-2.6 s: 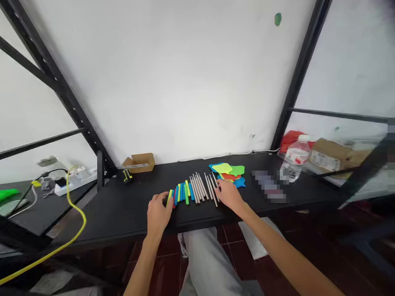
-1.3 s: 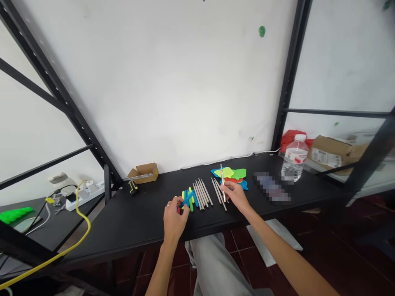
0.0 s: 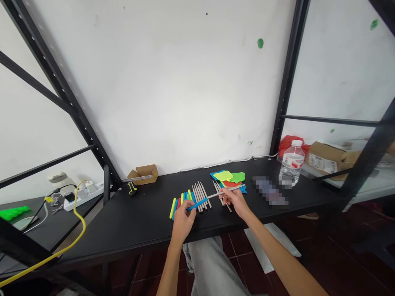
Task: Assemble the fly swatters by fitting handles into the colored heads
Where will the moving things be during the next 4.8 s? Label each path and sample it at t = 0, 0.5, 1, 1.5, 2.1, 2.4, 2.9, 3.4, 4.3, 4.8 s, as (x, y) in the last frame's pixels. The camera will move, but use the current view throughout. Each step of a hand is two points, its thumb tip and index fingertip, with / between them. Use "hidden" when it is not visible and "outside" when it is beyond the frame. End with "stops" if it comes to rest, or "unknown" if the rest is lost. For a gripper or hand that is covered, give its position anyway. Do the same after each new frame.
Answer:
blue handle grip: (197, 204) (203, 205) (199, 204) (194, 209) (193, 209) (194, 210) (191, 210) (188, 209) stops
metal telescopic rod: (223, 192) (226, 193) (219, 194) (214, 197) (211, 200) (211, 201) (209, 199) (206, 195) stops
blue swatter head: (241, 189) (241, 189) (241, 189) (241, 189) (241, 189) (241, 189) (241, 189) (235, 190) (235, 191) (237, 197)
right hand: (223, 188)/(220, 193) (218, 194)/(214, 198) (223, 189)/(220, 191) (220, 192)/(217, 191) (218, 194)/(218, 196) (217, 196)/(217, 199) (218, 193)/(216, 193) (235, 192)/(242, 191) (244, 181)/(243, 184) (237, 184)/(239, 187)

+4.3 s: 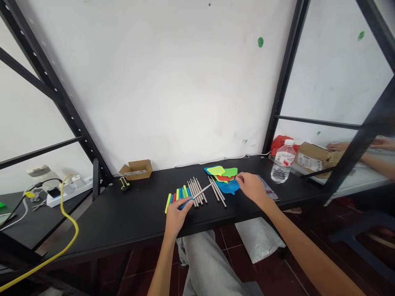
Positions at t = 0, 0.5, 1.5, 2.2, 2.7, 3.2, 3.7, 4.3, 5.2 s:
metal telescopic rod: (202, 191) (202, 190) (201, 191) (202, 190) (205, 195) (207, 197) (208, 197) (208, 199) (199, 195)
blue swatter head: (230, 187) (233, 193) (233, 192) (231, 191) (232, 188) (230, 188) (231, 188) (229, 189) (218, 183)
right hand: (239, 178)/(238, 180) (233, 180)/(234, 183) (239, 196)/(237, 185) (235, 181)/(235, 179) (239, 184)/(239, 179) (238, 184)/(238, 179) (237, 184)/(236, 177) (233, 185)/(232, 178) (233, 185)/(230, 179)

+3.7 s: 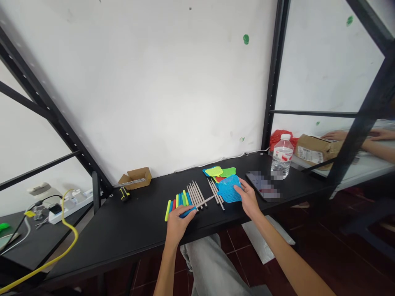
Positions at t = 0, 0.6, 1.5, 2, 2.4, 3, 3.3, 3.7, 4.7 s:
blue handle grip: (187, 212) (187, 214) (179, 215) (141, 224) (152, 223) (151, 226) stops
metal telescopic rod: (207, 201) (207, 203) (197, 200) (148, 209) (154, 208) stops
blue swatter head: (230, 189) (228, 191) (217, 185) (157, 192) stops
yellow handle grip: (167, 210) (167, 210) (167, 210) (167, 210) (167, 210) (167, 205) (177, 200) (190, 202) (191, 204)
left hand: (195, 210)/(195, 207) (196, 211)/(196, 209) (186, 210)/(188, 208) (144, 224)/(142, 219) (154, 222)/(153, 216) (163, 215)/(163, 218) (174, 209)/(174, 209) (185, 210)/(186, 203) (185, 212)/(189, 207)
right hand: (236, 185)/(234, 177) (232, 186)/(230, 179) (231, 186)/(229, 180) (231, 187)/(228, 183) (231, 188)/(227, 184) (230, 191)/(227, 189) (230, 185)/(228, 185) (224, 185)/(223, 188) (214, 191)/(216, 194)

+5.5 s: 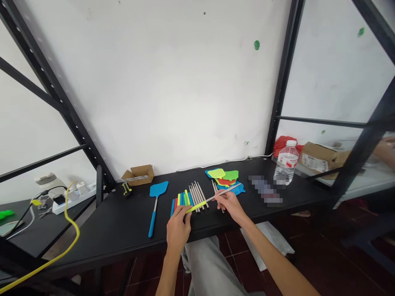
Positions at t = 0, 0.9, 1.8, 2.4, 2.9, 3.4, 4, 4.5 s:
yellow handle grip: (197, 206) (200, 206) (198, 209) (184, 210) (183, 209) (184, 211) (186, 212) (188, 213)
metal telescopic rod: (223, 192) (222, 194) (217, 195) (200, 191) (198, 192) (202, 195) (204, 199) (208, 201)
yellow swatter head: (217, 173) (217, 173) (217, 173) (217, 173) (213, 172) (225, 173) (232, 182) (230, 183)
right hand: (215, 195)/(216, 197) (213, 199)/(211, 197) (216, 195)/(214, 200) (214, 182)/(214, 182) (217, 178)/(220, 176) (227, 181)/(227, 183) (224, 190)/(221, 188) (221, 192)/(219, 189)

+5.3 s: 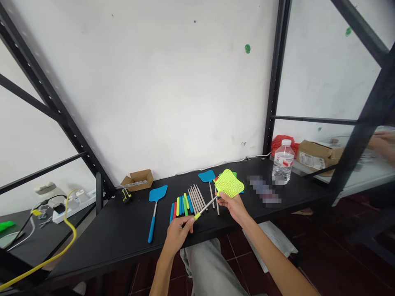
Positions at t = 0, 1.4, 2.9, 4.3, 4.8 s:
yellow handle grip: (192, 220) (143, 226) (138, 237) stops
metal telescopic rod: (208, 205) (151, 209) (145, 214) stops
yellow swatter head: (229, 183) (161, 186) (151, 196) stops
blue handle grip: (172, 212) (172, 212) (171, 210) (178, 206) (201, 210)
metal telescopic rod: (217, 202) (217, 202) (217, 201) (221, 189) (223, 189)
left hand: (193, 218)/(191, 233) (145, 221)/(147, 224) (175, 215)/(173, 212) (175, 211)/(175, 208) (197, 215)/(199, 211)
right hand: (220, 193)/(219, 191) (215, 196)/(212, 199) (216, 197)/(216, 202) (217, 192)/(216, 195) (219, 190)/(220, 197)

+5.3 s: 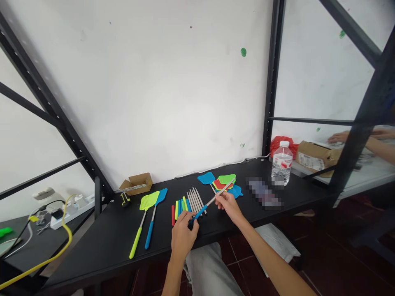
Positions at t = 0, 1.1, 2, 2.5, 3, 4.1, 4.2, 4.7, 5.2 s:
blue handle grip: (199, 214) (200, 213) (199, 213) (199, 213) (199, 213) (197, 217) (195, 220) stops
metal telescopic rod: (220, 192) (219, 194) (217, 196) (216, 197) (215, 198) (212, 203) (209, 206) (206, 200) (206, 201)
right hand: (216, 195)/(217, 201) (210, 203)/(209, 205) (219, 192)/(214, 194) (218, 192)/(214, 195) (218, 192)/(215, 196) (215, 196)/(220, 208) (212, 199)/(218, 209) (229, 190)/(228, 192) (225, 200)/(234, 182)

